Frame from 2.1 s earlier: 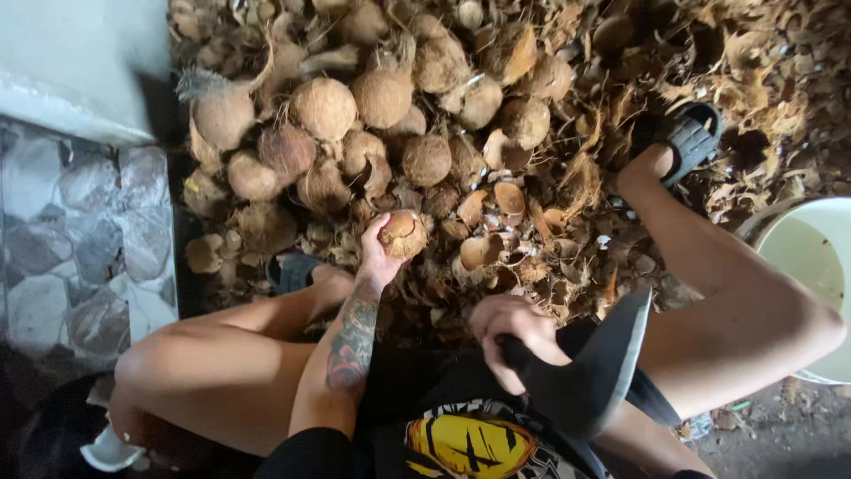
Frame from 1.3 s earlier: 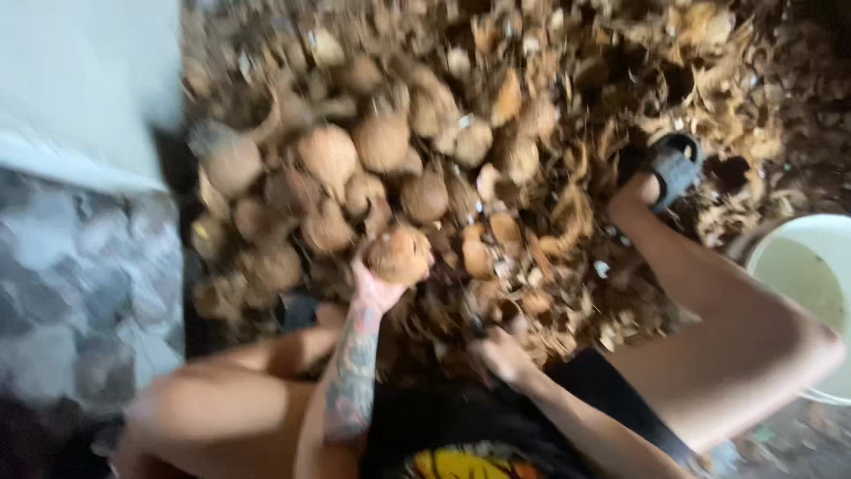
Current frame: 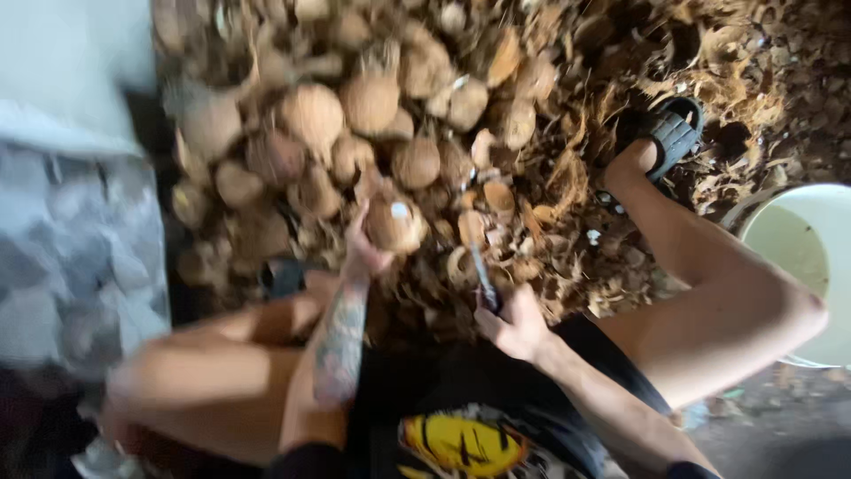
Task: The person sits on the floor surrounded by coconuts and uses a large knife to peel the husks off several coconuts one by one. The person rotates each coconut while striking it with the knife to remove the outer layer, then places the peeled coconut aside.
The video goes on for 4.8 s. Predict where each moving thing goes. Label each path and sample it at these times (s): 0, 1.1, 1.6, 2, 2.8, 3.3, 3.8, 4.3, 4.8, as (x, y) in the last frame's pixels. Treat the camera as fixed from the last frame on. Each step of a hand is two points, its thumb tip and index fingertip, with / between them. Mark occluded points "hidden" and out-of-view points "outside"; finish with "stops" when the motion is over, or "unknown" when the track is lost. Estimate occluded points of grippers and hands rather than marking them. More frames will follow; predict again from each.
small brown coconut with white chipped patches: (394, 224) (399, 237) (404, 248) (407, 236) (399, 231) (405, 229) (413, 235) (410, 235) (405, 246)
large curved knife with black handle: (480, 269) (490, 270) (477, 277) (441, 268) (472, 257) (481, 277) (461, 277) (456, 281) (582, 270)
left hand: (372, 214)/(391, 217) (377, 222)/(401, 229) (390, 221)/(400, 223) (396, 229)/(398, 225) (386, 214)/(403, 219) (376, 210)/(394, 216) (393, 214)/(402, 213) (400, 219)/(405, 219) (382, 222)/(405, 229)
right hand: (480, 320)/(485, 325) (490, 322)/(502, 350) (479, 327)/(489, 350) (461, 326)/(474, 344) (481, 325)/(487, 342) (479, 316)/(486, 331) (466, 327)/(482, 338) (467, 340)/(475, 332) (497, 353)/(505, 356)

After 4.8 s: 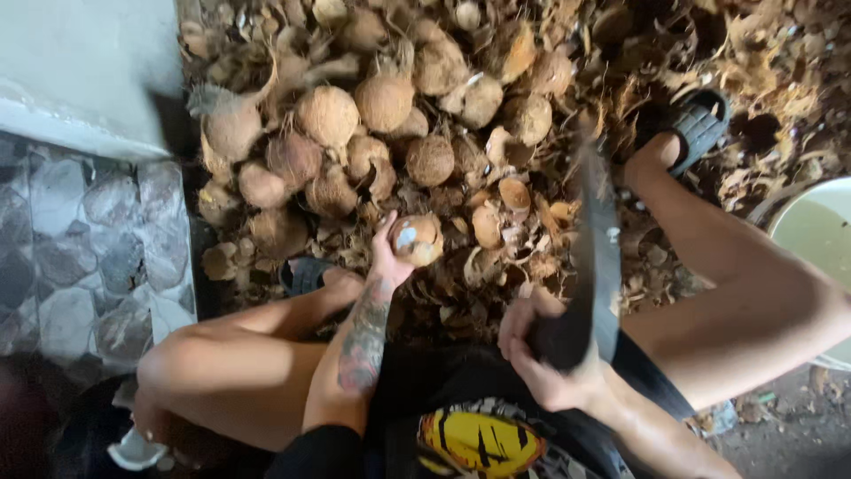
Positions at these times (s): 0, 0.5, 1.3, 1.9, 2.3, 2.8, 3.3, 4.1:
large curved knife with black handle: (593, 266) (468, 259) (557, 361) (462, 278) (562, 276) (519, 274) (503, 264) (516, 306)
left hand: (394, 216)/(417, 223) (395, 213)/(413, 215) (407, 213)/(414, 229) (413, 214)/(412, 230) (406, 222)/(412, 230) (404, 205)/(402, 220) (396, 203)/(411, 214) (413, 209)/(426, 214)
right hand: (503, 347)/(512, 350) (480, 326)/(494, 342) (482, 333)/(489, 324) (472, 344)/(478, 325) (494, 331)/(494, 335) (492, 317)/(495, 324) (495, 315)/(496, 312) (475, 340)/(470, 344)

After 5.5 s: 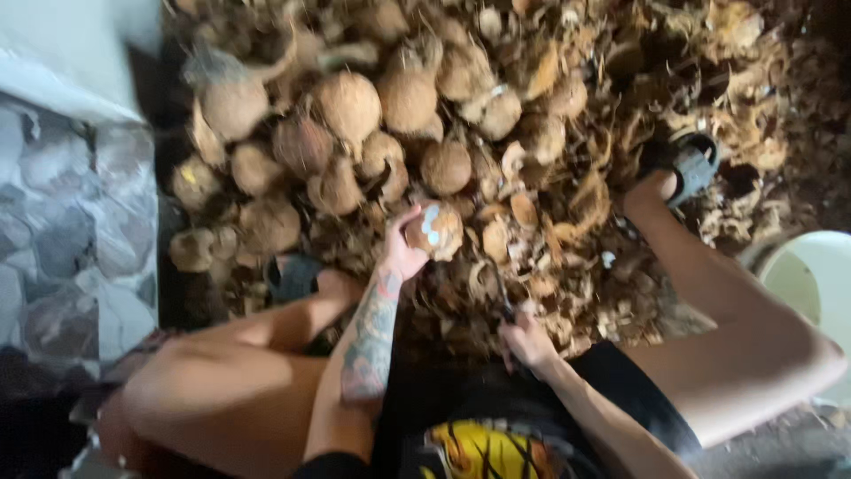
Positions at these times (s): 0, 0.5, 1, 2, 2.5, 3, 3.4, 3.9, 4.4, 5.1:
small brown coconut with white chipped patches: (435, 230) (441, 238) (427, 235) (430, 228) (435, 224) (439, 249) (425, 238) (427, 237) (426, 252) (422, 236)
large curved knife with black handle: (503, 293) (490, 299) (564, 274) (504, 287) (499, 285) (500, 305) (465, 279) (472, 284) (567, 348) (485, 281)
left hand: (418, 209)/(434, 208) (437, 214)/(452, 244) (416, 214)/(438, 231) (420, 218)/(438, 218) (419, 220)/(441, 207) (415, 227)/(439, 222) (414, 223)/(430, 224) (419, 219)/(439, 229) (418, 219)/(426, 235) (412, 208)/(425, 218)
right hand: (494, 325)/(505, 360) (487, 322)/(491, 323) (596, 223)/(598, 210) (501, 321)/(498, 313) (493, 327)/(501, 336) (494, 330)/(503, 345) (492, 333)/(489, 328) (494, 333)/(493, 329) (641, 221)/(647, 196) (587, 275)/(588, 255)

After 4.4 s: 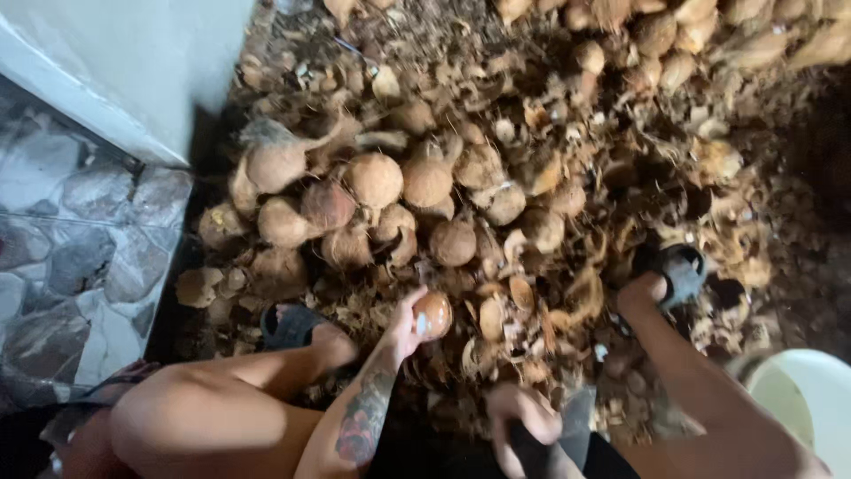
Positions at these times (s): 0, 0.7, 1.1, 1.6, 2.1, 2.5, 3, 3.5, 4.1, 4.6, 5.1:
large curved knife with black handle: (565, 432) (486, 352) (563, 420) (547, 361) (496, 349) (462, 342) (469, 351) (533, 399) (488, 385) (502, 392) (466, 367)
left hand: (427, 283)/(433, 299) (423, 271)/(434, 282) (421, 286)/(429, 289) (417, 283)/(440, 290) (422, 278)/(427, 281) (429, 294)/(430, 284) (418, 294)/(424, 294) (426, 299)/(436, 304) (422, 290)/(429, 300) (421, 285)/(430, 291) (420, 284)/(436, 289)
right hand: (640, 308)/(645, 285) (587, 358)/(588, 337) (490, 407)/(494, 402) (498, 408)/(510, 406) unknown

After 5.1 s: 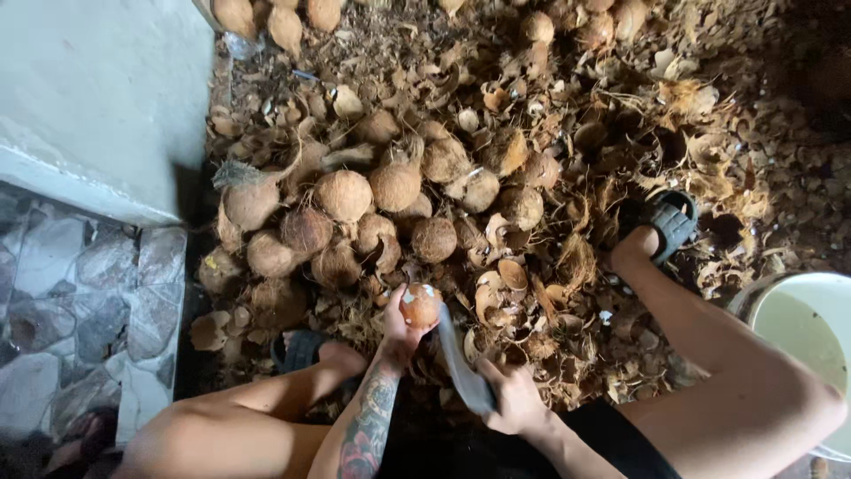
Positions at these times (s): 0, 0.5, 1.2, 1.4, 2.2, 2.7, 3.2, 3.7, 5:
small brown coconut with white chipped patches: (420, 306) (425, 320) (416, 307) (418, 300) (427, 332) (420, 280) (49, 427) outside hidden
large curved knife with black handle: (460, 362) (512, 350) (451, 340) (487, 301) (517, 291) hidden hidden hidden (523, 339)
left hand: (405, 292)/(423, 294) (419, 297)/(433, 306) (405, 286)/(426, 298) (403, 284)/(432, 288) (423, 307)/(432, 314) (392, 252)/(416, 259) outside/(23, 408) outside (414, 212)/(410, 210)
right hand: (478, 402)/(474, 370) (496, 396)/(502, 395) (487, 393)/(475, 371) (497, 363)/(500, 357) (502, 335)/(514, 321) (438, 282)/(433, 270) (60, 449)/(56, 394) outside (577, 228)/(562, 226)

